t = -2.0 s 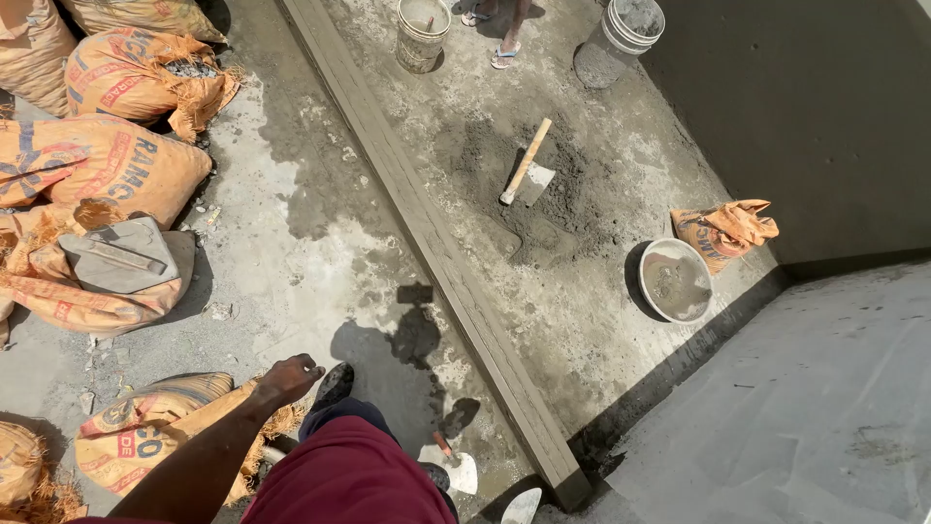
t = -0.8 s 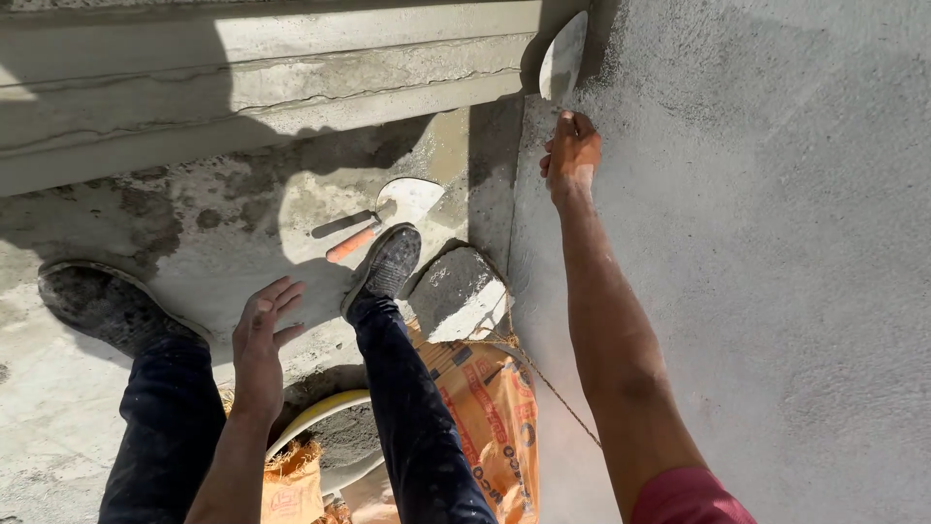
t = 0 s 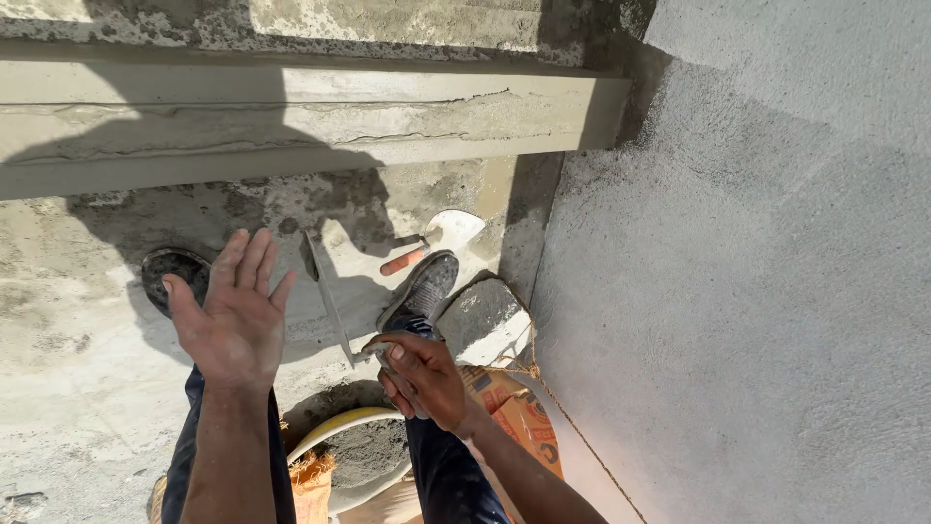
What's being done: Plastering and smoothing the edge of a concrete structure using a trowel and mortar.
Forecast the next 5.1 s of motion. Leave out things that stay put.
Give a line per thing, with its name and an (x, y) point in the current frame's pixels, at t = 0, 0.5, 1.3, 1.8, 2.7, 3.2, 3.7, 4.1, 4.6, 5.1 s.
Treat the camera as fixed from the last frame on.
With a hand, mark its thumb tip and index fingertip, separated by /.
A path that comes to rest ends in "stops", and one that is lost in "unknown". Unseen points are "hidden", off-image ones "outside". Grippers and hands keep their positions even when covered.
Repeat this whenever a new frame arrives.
steel trowel with a mortar-stained handle: (336, 317) (427, 299) (520, 140) (251, 366) (604, 116) (532, 133) (592, 152) (578, 131) (516, 127) (227, 220)
lump of grey mortar: hidden (233, 354) (273, 349) (271, 347) (269, 342) (297, 339) (295, 336) (299, 335) (284, 342) (185, 357)
left hand: (164, 279)/(245, 234) (108, 314)/(196, 242) (176, 286)/(261, 233) (94, 304)/(186, 232) (163, 292)/(285, 242) (196, 281)/(308, 229) (200, 287)/(307, 232) (210, 284)/(326, 255) (193, 283)/(291, 237) (42, 326)/(142, 250)
right hand: (395, 341)/(368, 338) (465, 330)/(457, 332) (518, 177)/(514, 173) (328, 380)/(309, 368) (601, 149)/(596, 152) (535, 179)/(533, 175) (588, 181)/(585, 180) (570, 168)/(564, 166) (520, 168)/(515, 167) (290, 266)/(281, 261)

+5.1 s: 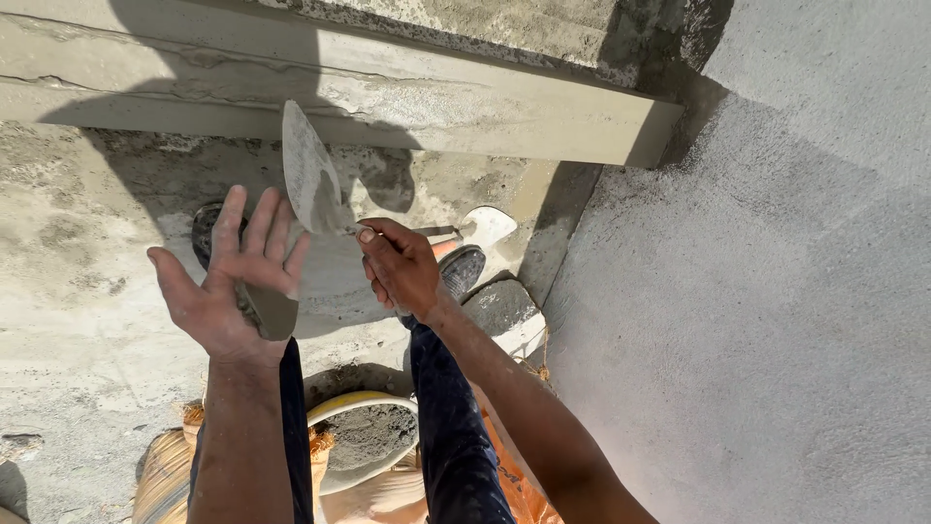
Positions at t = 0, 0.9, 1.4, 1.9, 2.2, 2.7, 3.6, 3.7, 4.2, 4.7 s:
steel trowel with a mortar-stained handle: (319, 183) (507, 163) (118, 145) outside (292, 281) (330, 126) hidden outside hidden (185, 127)
lump of grey mortar: (269, 309) (231, 328) (95, 367) outside outside outside hidden hidden hidden hidden
left hand: (146, 259)/(248, 199) (103, 301)/(189, 212) outside outside outside outside unknown
right hand: (371, 236)/(357, 231) (498, 191)/(483, 196) (151, 197)/(144, 208) (51, 482)/(76, 436) (329, 323)/(329, 320) (341, 175)/(330, 183) unknown

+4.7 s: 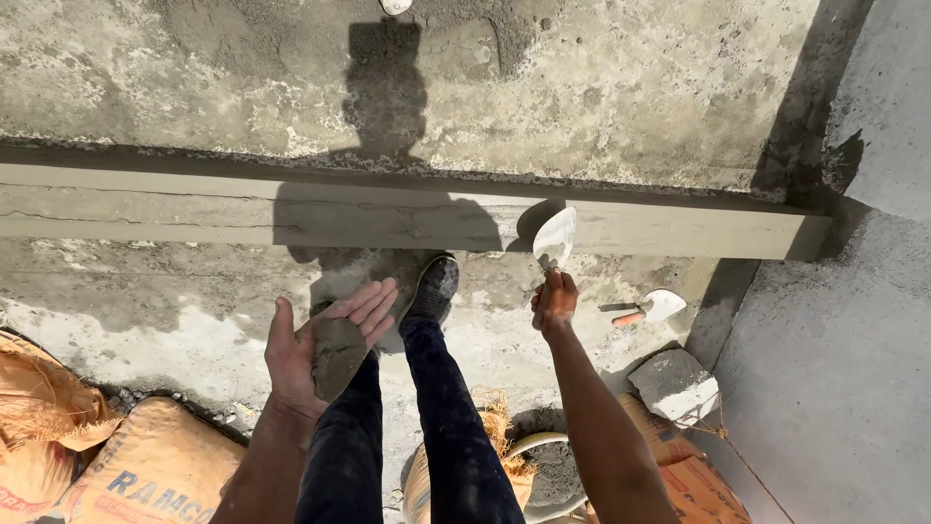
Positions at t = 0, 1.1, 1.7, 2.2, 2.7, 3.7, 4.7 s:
steel trowel with a mortar-stained handle: (554, 243) (127, 241) (78, 379) (490, 265) (314, 246) outside (217, 326)
lump of grey mortar: (336, 355) outside outside (73, 399) (28, 412) outside outside
left hand: (277, 295)/(377, 289) outside outside (14, 348)/(140, 340) outside/(115, 350) outside outside
right hand: (556, 267)/(546, 271) (143, 272)/(144, 279) (109, 403)/(117, 399) (486, 290)/(473, 289) (315, 271)/(303, 273) outside (208, 386)/(206, 395)

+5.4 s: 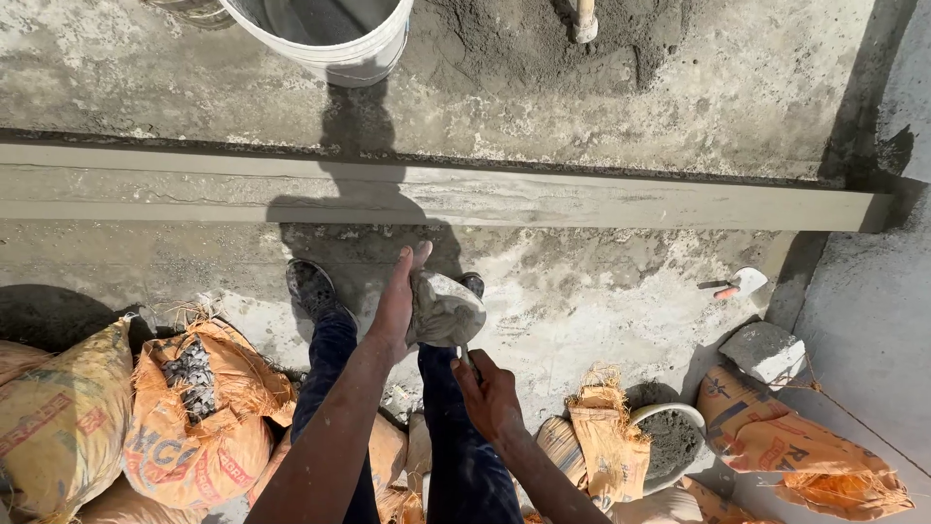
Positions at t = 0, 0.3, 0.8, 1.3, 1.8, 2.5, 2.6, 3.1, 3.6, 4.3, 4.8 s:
steel trowel with a mortar-stained handle: (451, 316) (432, 330) (456, 301) (480, 281) (535, 240) (848, 81) (761, 166) (410, 350) (505, 307) (335, 212) (34, 279)
lump of grey mortar: (441, 309) (428, 322) (453, 288) (485, 262) (541, 221) (772, 20) (772, 20) hidden hidden hidden hidden
lump of grey mortar: hidden hidden hidden hidden hidden hidden hidden hidden (349, 361) (199, 374) (46, 345)
left hand: (406, 252)/(428, 246) (388, 251)/(372, 237) (340, 288)/(356, 276) (320, 351)/(332, 353) (334, 351)/(339, 358) (340, 364)/(337, 366) (344, 361)/(343, 363) (300, 289)/(357, 254) (238, 304)/(338, 261) (162, 328)/(217, 320) outside/(30, 295)
right hand: (457, 360)/(465, 376) (446, 377)/(455, 394) (466, 348)/(459, 357) (489, 327)/(481, 334) (544, 307)/(525, 299) (740, 173)/(759, 152) (663, 220)/(679, 203) (416, 402)/(427, 382) (515, 347)/(507, 347) (330, 233)/(334, 241) (63, 305)/(66, 317)

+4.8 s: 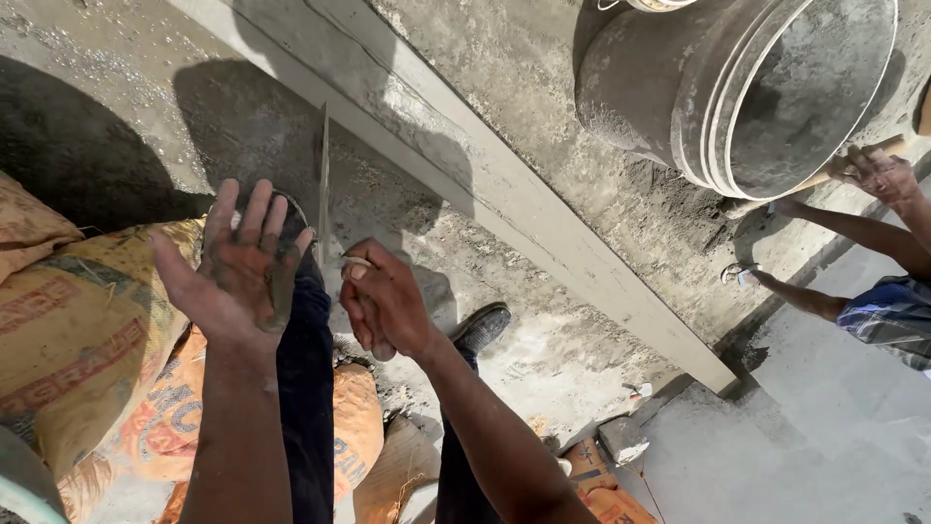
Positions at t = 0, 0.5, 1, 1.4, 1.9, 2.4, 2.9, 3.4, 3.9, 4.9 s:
steel trowel with a mortar-stained handle: (324, 204) (485, 319) (475, 220) (312, 167) (397, 352) (266, 36) (446, 186) (502, 317) (427, 329) outside
lump of grey mortar: (275, 291) (369, 311) (339, 299) (245, 302) (288, 296) (259, 302) (294, 301) (397, 296) (363, 291) (166, 221)
left hand: (148, 231)/(237, 186) (280, 259)/(355, 201) (244, 253)/(329, 198) (126, 249)/(197, 192) (157, 260)/(276, 193) (126, 270)/(255, 203) (188, 269)/(294, 212) (338, 244)/(414, 223) (260, 237)/(363, 197) (84, 190)/(151, 124)
right hand: (360, 266)/(348, 280) (496, 349)/(487, 359) (464, 244)/(451, 255) (344, 235)/(329, 256) (426, 379)/(426, 384) (268, 71)/(274, 100) (436, 219)/(427, 235) (510, 361)/(491, 369) (455, 360)/(442, 371) outside

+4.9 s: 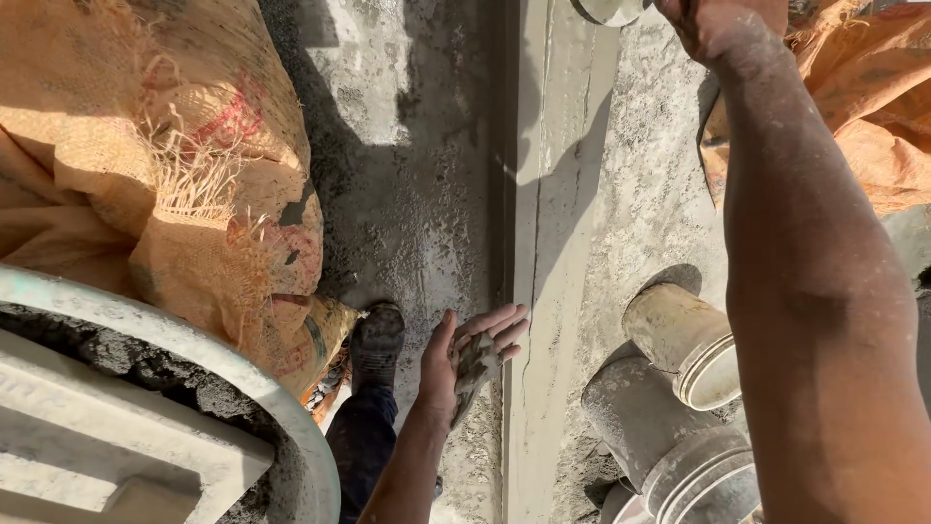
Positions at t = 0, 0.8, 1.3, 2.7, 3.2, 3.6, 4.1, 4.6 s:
steel trowel with a mortar-stained handle: (611, 10) (565, 273) (471, 482) (566, 161) (549, 351) (527, 474) (509, 443) (522, 405)
lump of grey mortar: (473, 367) (470, 429) (494, 447) (459, 398) (489, 441) (510, 455) (497, 447) (450, 389)
left hand: (443, 311)/(504, 306) (439, 372)/(501, 363) (452, 407)/(514, 393) (405, 348)/(483, 333) (447, 383)/(514, 375) (482, 401)/(535, 398) (448, 386)/(520, 383) (397, 339)/(475, 327)
right hand: (671, 1)/(687, 20) (603, 297)/(609, 294) outside (601, 179)/(614, 171) (579, 368)/(588, 367) (536, 500)/(540, 520) (518, 471)/(517, 483) (569, 172)/(589, 175)

